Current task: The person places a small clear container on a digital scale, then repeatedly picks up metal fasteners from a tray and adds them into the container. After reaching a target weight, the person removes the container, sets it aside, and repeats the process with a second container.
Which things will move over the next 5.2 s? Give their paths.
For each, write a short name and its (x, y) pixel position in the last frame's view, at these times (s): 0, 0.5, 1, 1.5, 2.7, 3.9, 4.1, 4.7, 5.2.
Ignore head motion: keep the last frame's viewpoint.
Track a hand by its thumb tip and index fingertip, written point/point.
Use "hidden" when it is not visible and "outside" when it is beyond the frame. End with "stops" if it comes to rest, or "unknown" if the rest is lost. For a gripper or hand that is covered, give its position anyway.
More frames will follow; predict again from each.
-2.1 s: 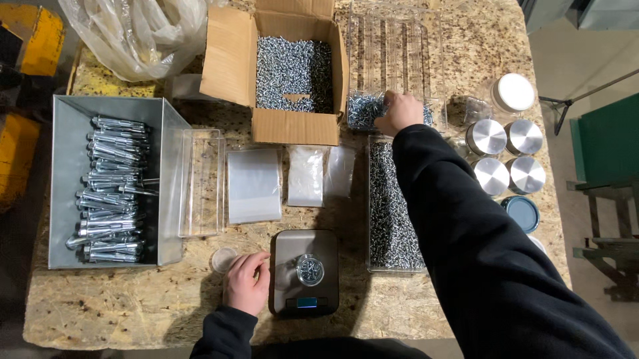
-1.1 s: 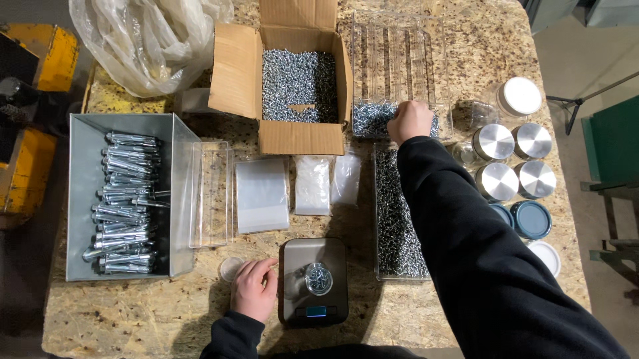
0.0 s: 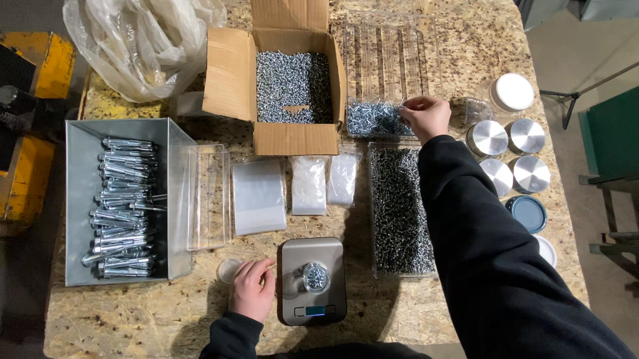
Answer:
pinch of small screws: (402, 108) (406, 109) (406, 105) (407, 103) (369, 174) (310, 285) hidden hidden hidden
left hand: (266, 270)/(274, 264) (266, 271)/(273, 264) (266, 273)/(274, 266) (267, 272)/(274, 265) (272, 268)/(275, 261) (294, 292)/(297, 273) (292, 290)/(295, 273) (278, 284)/(283, 266) (270, 281)/(274, 266)
right hand: (398, 109)/(403, 107) (401, 110)/(409, 106) (400, 106)/(407, 103) (403, 102)/(412, 98) (367, 179)/(375, 166) (320, 290)/(315, 293) (326, 289)/(319, 285) (406, 131)/(401, 121) (392, 124)/(387, 109)

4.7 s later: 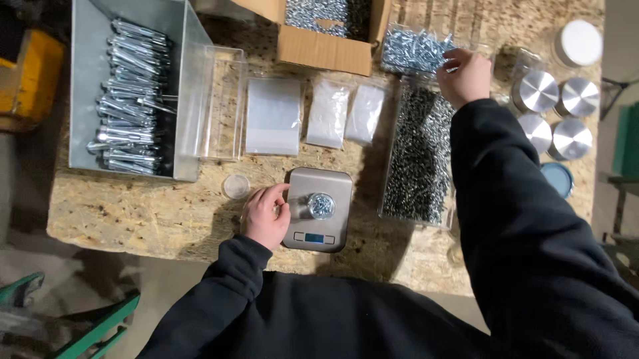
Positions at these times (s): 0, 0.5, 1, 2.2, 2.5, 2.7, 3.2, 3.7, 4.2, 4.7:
pinch of small screws: hidden hidden hidden (408, 105) (330, 190) (322, 201) (317, 206) (318, 203) hidden hidden
left hand: (280, 204)/(288, 188) (273, 200)/(279, 186) (272, 202)/(279, 189) (279, 196)/(284, 184) (281, 201)/(285, 190) (278, 205)/(283, 195) (277, 210)/(283, 201) (280, 211)/(286, 200) (282, 209)/(290, 200) (277, 204)/(285, 192)
right hand: (445, 68)/(442, 56) (430, 61)/(428, 43) (438, 57)/(435, 54) (421, 93)/(414, 99) (331, 195)/(335, 186) (326, 207)/(326, 197) (324, 212)/(320, 205) (327, 215)/(319, 202) (447, 72)/(454, 57) (410, 54)/(425, 38)

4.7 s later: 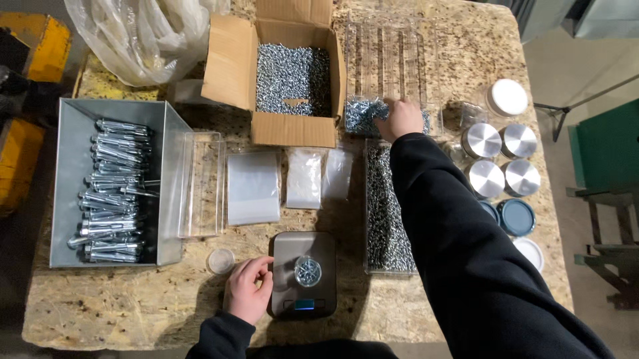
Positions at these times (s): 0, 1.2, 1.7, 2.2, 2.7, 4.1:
pinch of small screws: hidden (393, 103) (401, 102) (329, 253) (306, 274) hidden
left hand: (266, 274)/(273, 261) (259, 271)/(267, 259) (260, 269)/(267, 257) (268, 268)/(270, 257) (269, 282)/(272, 271) (271, 288)/(275, 277)
right hand: (373, 119)/(383, 105) (391, 108)/(394, 103) (398, 104)/(405, 98) (330, 261)/(330, 248) (311, 281)/(308, 279) (362, 233)/(366, 220)

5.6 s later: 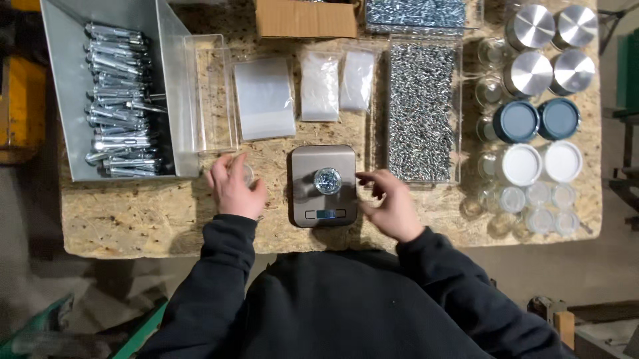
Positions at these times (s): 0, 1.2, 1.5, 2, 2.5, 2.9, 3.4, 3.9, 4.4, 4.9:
small clear jar: (326, 181) (339, 170) (331, 178) (332, 187) (328, 191) (307, 188) (237, 177) (222, 167) (209, 167) (209, 167)
small translucent lid: (243, 175) (263, 165) (303, 176) (326, 183) (322, 191) (305, 183) (237, 174) (218, 165) (205, 166) (205, 166)
small translucent lid: (512, 198) (512, 198) (512, 198) (512, 198) (512, 198) (512, 198) (512, 198) (512, 198) (512, 198) (500, 194)
left hand: (257, 184)/(244, 158) (277, 175)/(265, 150) (308, 190)/(306, 161) (324, 196)/(331, 167) (322, 204)/(331, 176) (313, 202)/(297, 158) (246, 183)/(228, 165) (228, 183)/(214, 159) (313, 199)/(321, 180) (351, 198)/(362, 188)
right hand: (360, 204)/(355, 175) (322, 186)/(335, 153) (316, 196)/(324, 161) (314, 201)/(323, 167) (311, 205)/(318, 170) (299, 203)/(301, 163) (329, 214)/(328, 168) (362, 212)/(364, 178) (488, 218)/(508, 207) (478, 196)/(510, 193)

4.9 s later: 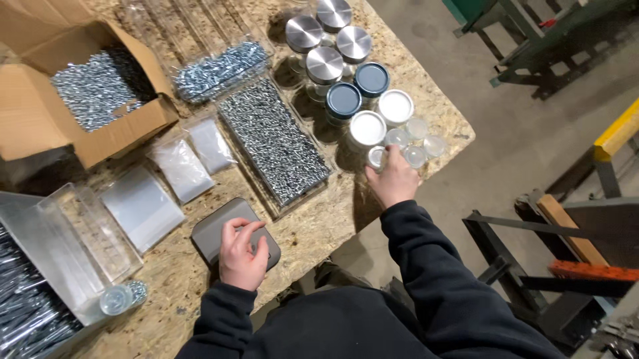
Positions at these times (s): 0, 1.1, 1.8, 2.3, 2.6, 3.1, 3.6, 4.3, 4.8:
small clear jar: (376, 162) (234, 265) (231, 238) (227, 237) stops
small translucent lid: (378, 157) (209, 268) (188, 280) (184, 271) (177, 270) stops
left hand: (261, 240)/(263, 226) (211, 257)/(214, 260) (207, 277)/(181, 272) (202, 271)/(176, 259) (187, 263)/(174, 253) (178, 260)/(176, 251) (175, 262)/(173, 253) (174, 263)/(174, 256) (175, 265)/(175, 260)
right hand: (368, 168)/(387, 151) (231, 287)/(223, 259) (234, 252)/(223, 225) (233, 253)/(220, 226) (258, 212)/(228, 179) (199, 82)/(190, 67) (194, 93)/(194, 81) (209, 72)/(204, 84) (195, 59)/(192, 57)

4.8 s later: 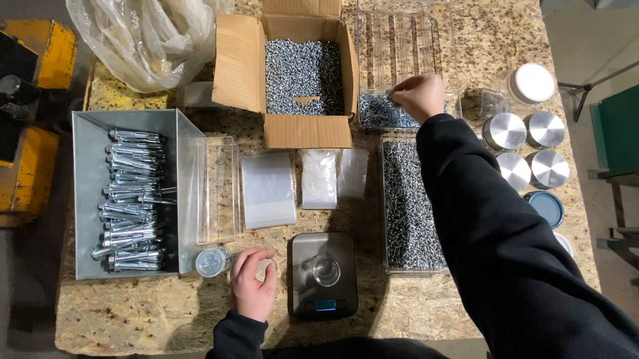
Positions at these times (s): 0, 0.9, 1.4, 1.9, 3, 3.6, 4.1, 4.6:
pinch of small screws: (391, 96) (407, 100) (410, 99) (411, 101) (329, 272) (327, 274) (323, 276) hidden
left hand: (269, 263)/(272, 258) (270, 268)/(274, 263) (269, 275)/(275, 269) (272, 276)/(277, 269) (289, 274)/(291, 270) (292, 282)/(295, 277) (294, 283)/(296, 278) (290, 271)/(296, 267)
right hand: (393, 94)/(392, 92) (407, 101)/(405, 97) (409, 101)/(411, 97) (412, 104)/(412, 102) (332, 279)/(329, 276) (336, 278)/(336, 287) (335, 281)/(331, 290) (383, 180)/(377, 164)

